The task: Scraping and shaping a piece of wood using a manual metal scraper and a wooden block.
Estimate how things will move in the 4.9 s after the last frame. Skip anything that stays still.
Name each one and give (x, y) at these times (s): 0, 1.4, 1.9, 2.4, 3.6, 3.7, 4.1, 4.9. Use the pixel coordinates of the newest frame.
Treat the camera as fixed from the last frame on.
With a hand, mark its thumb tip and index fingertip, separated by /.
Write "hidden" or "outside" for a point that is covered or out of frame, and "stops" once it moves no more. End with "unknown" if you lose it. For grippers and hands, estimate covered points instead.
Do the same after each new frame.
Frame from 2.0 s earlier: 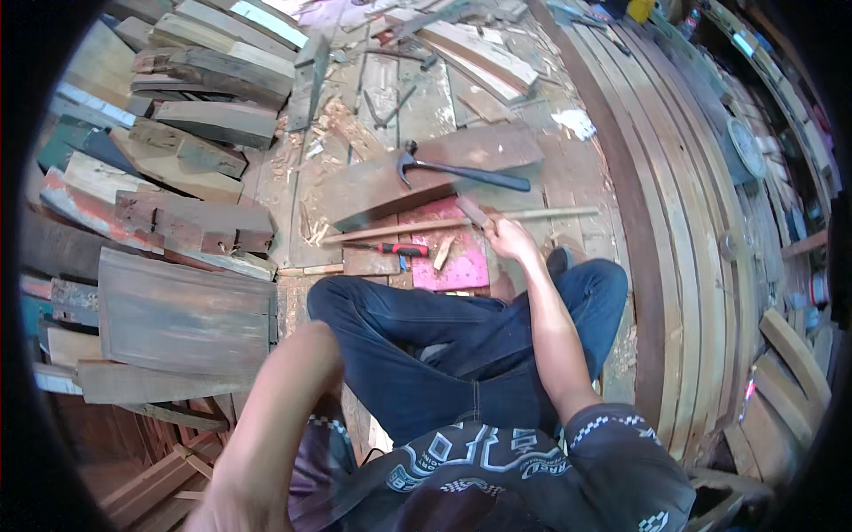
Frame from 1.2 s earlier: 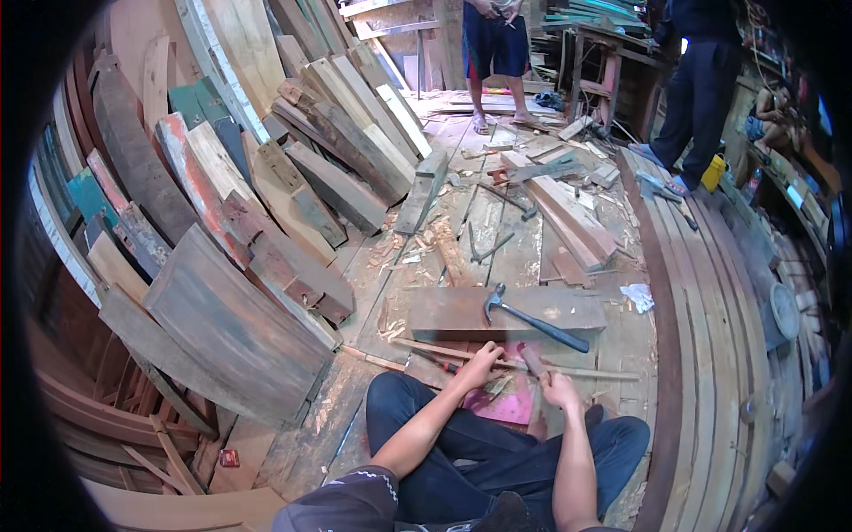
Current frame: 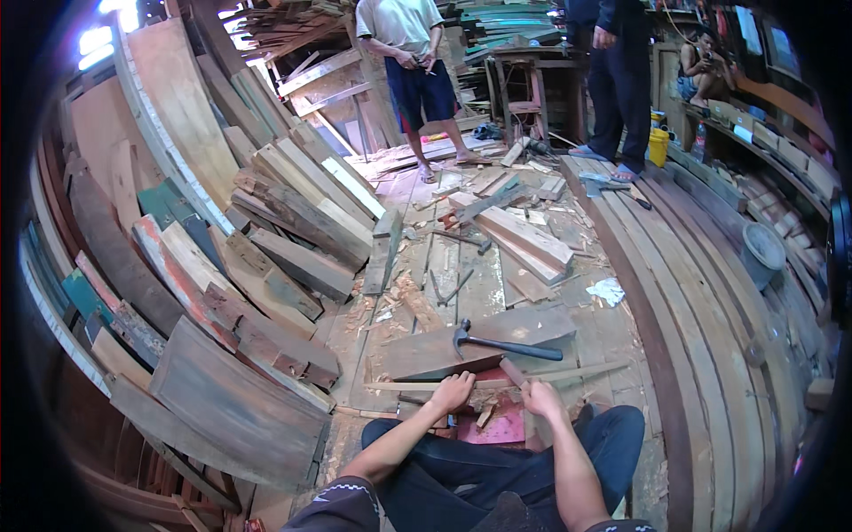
long tapered wooden stick: (493, 384) (482, 400) (485, 402) (484, 394) (484, 400) (482, 402) stops
wooden-handled scraping tool: (518, 378) (527, 400) (548, 407) (538, 394) (531, 403) (506, 412) (523, 403) (508, 414)
left hand: (471, 389)/(469, 378) (491, 404)/(476, 405) (488, 409)/(474, 405) (479, 402)/(469, 394) (481, 409)/(472, 398) stops
right hand: (526, 388)/(533, 386) (530, 413)/(535, 395) (544, 413)/(552, 391) (543, 402)/(541, 399) (532, 416)/(543, 398) (520, 423)/(527, 402) (526, 422)/(533, 403) (522, 421)/(529, 409)

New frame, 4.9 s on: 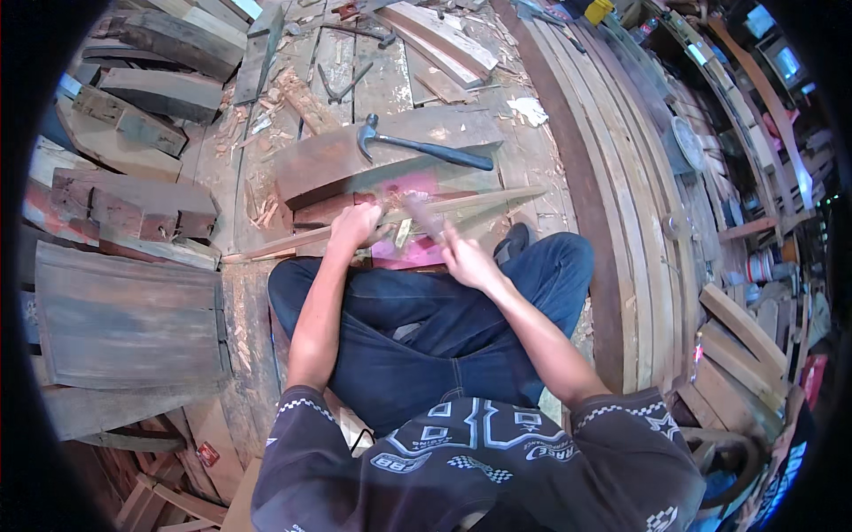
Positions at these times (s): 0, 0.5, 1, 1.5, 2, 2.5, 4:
wooden-handled scraping tool: (434, 230) (489, 211) (418, 234) (483, 216) (448, 227) (461, 227) (439, 234)
right hand: (453, 239)/(457, 225) (473, 231)/(485, 214) (434, 253)/(437, 229) (469, 233)/(478, 219) (456, 242)/(457, 224) (472, 226)/(456, 226) (452, 237)/(441, 211)

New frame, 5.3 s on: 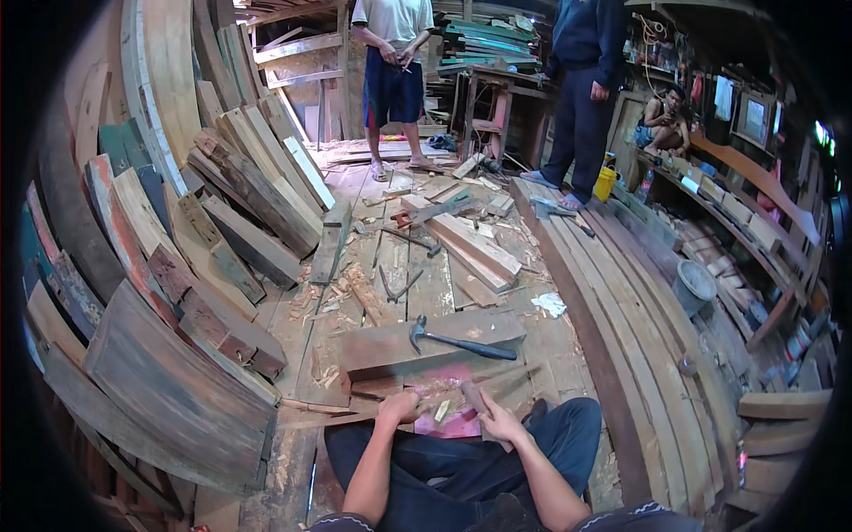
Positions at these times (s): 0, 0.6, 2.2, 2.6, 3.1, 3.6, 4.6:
long tapered wooden stick: (410, 403) (407, 405) (401, 403) (407, 405) (403, 407) (406, 407) (395, 413)
wooden-handled scraping tool: (483, 411) (474, 396) (454, 399) (460, 398) (457, 401) (474, 387) (467, 394)
left hand: (431, 407)/(414, 406) (427, 404)/(409, 405) (427, 406)/(408, 403) (427, 408)/(407, 402) (426, 408)/(408, 404) (426, 410)/(409, 409) (414, 417)/(397, 414)
right hand: (478, 415)/(480, 390) (469, 404)/(469, 382) (461, 400)/(454, 381) (464, 400)/(455, 378) (464, 403)/(458, 379) (472, 397)/(466, 378) (467, 397)/(466, 375)

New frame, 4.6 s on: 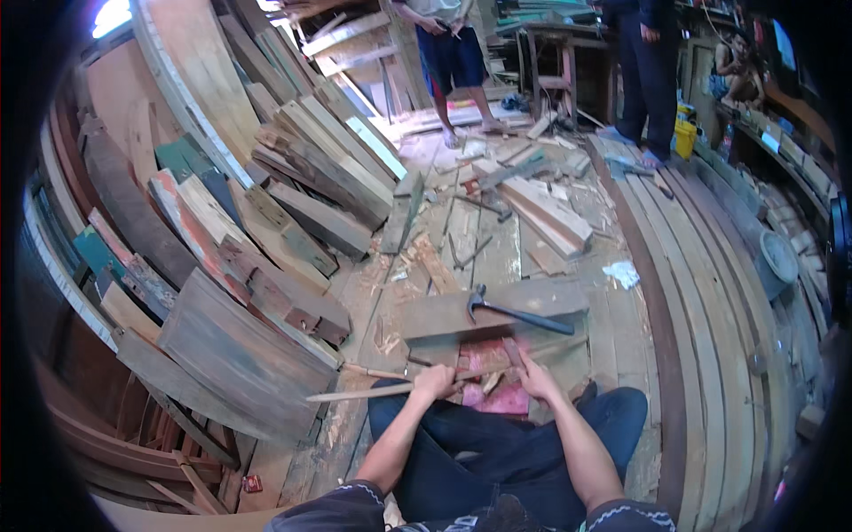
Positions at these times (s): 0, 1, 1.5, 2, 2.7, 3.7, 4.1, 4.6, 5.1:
wooden-handled scraping tool: (519, 363) (517, 367) (527, 358) (528, 361) (525, 366) (527, 361) (539, 362) (534, 372) (551, 360)
left hand: (463, 383)/(448, 378) (479, 378)/(466, 374) (472, 381)/(459, 376) (473, 381)/(457, 378) (477, 382)/(463, 377) stops
right hand: (518, 367)/(521, 344) (518, 379)/(518, 350) (527, 372)/(534, 346) (528, 375)/(533, 350) (525, 379)/(526, 349) (531, 371)/(528, 348) (543, 368)/(541, 348) (534, 378)/(534, 355) (544, 369)/(556, 351)

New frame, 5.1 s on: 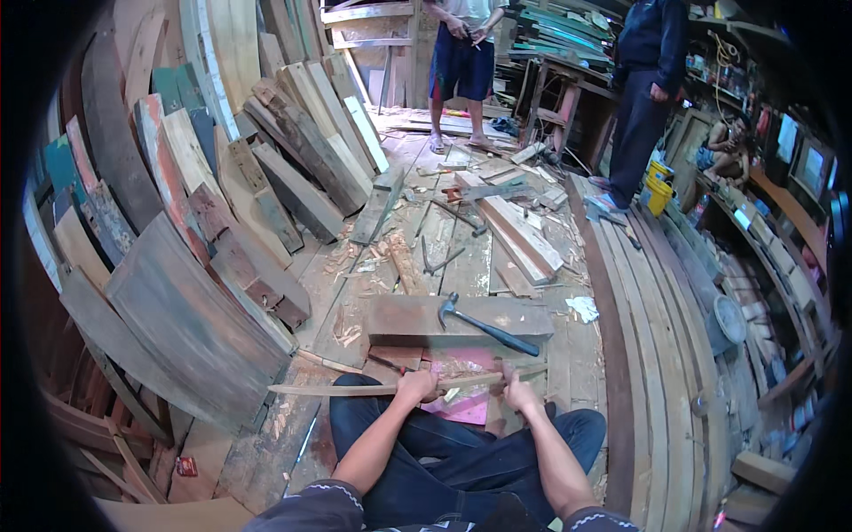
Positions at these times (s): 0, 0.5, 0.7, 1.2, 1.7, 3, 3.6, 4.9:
long tapered wooden stick: (413, 387) (417, 388) (416, 387) (415, 387) (416, 384) (388, 386) (392, 385) (382, 387)
wooden-handled scraping tool: (511, 380) (491, 389) (512, 390) (523, 389) (519, 384) (506, 389) (502, 387) (516, 379)
left hand: (441, 394)/(427, 387) (442, 391)/(430, 384) (435, 386)/(429, 383) (449, 395)/(430, 385) (455, 379)/(448, 377) (440, 384)/(427, 380) stops

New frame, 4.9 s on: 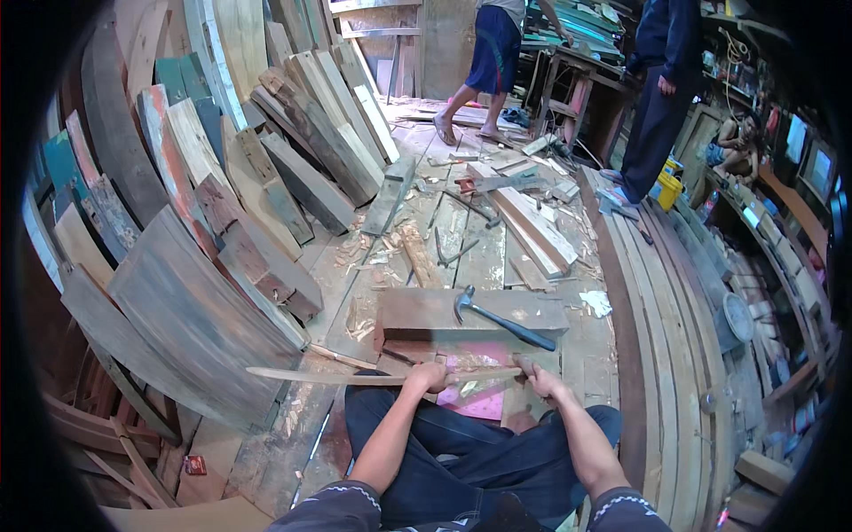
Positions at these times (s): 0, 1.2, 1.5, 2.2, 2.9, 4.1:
long tapered wooden stick: (397, 380) (397, 377) (395, 379) (388, 394) (397, 394) (376, 381)
wooden-handled scraping tool: (531, 372) (523, 375) (518, 376) (509, 380) (522, 383) (509, 385)
left hand: (458, 379)/(443, 379) (457, 378)/(442, 372) (454, 379)/(440, 376) (459, 383)/(436, 394) (463, 383)/(442, 390) (443, 378)/(424, 388)
right hand: (526, 378)/(529, 366) (522, 381)/(521, 364) (519, 382)/(521, 366) (508, 388)/(510, 369) (517, 388)/(528, 371) (506, 388)/(513, 373)

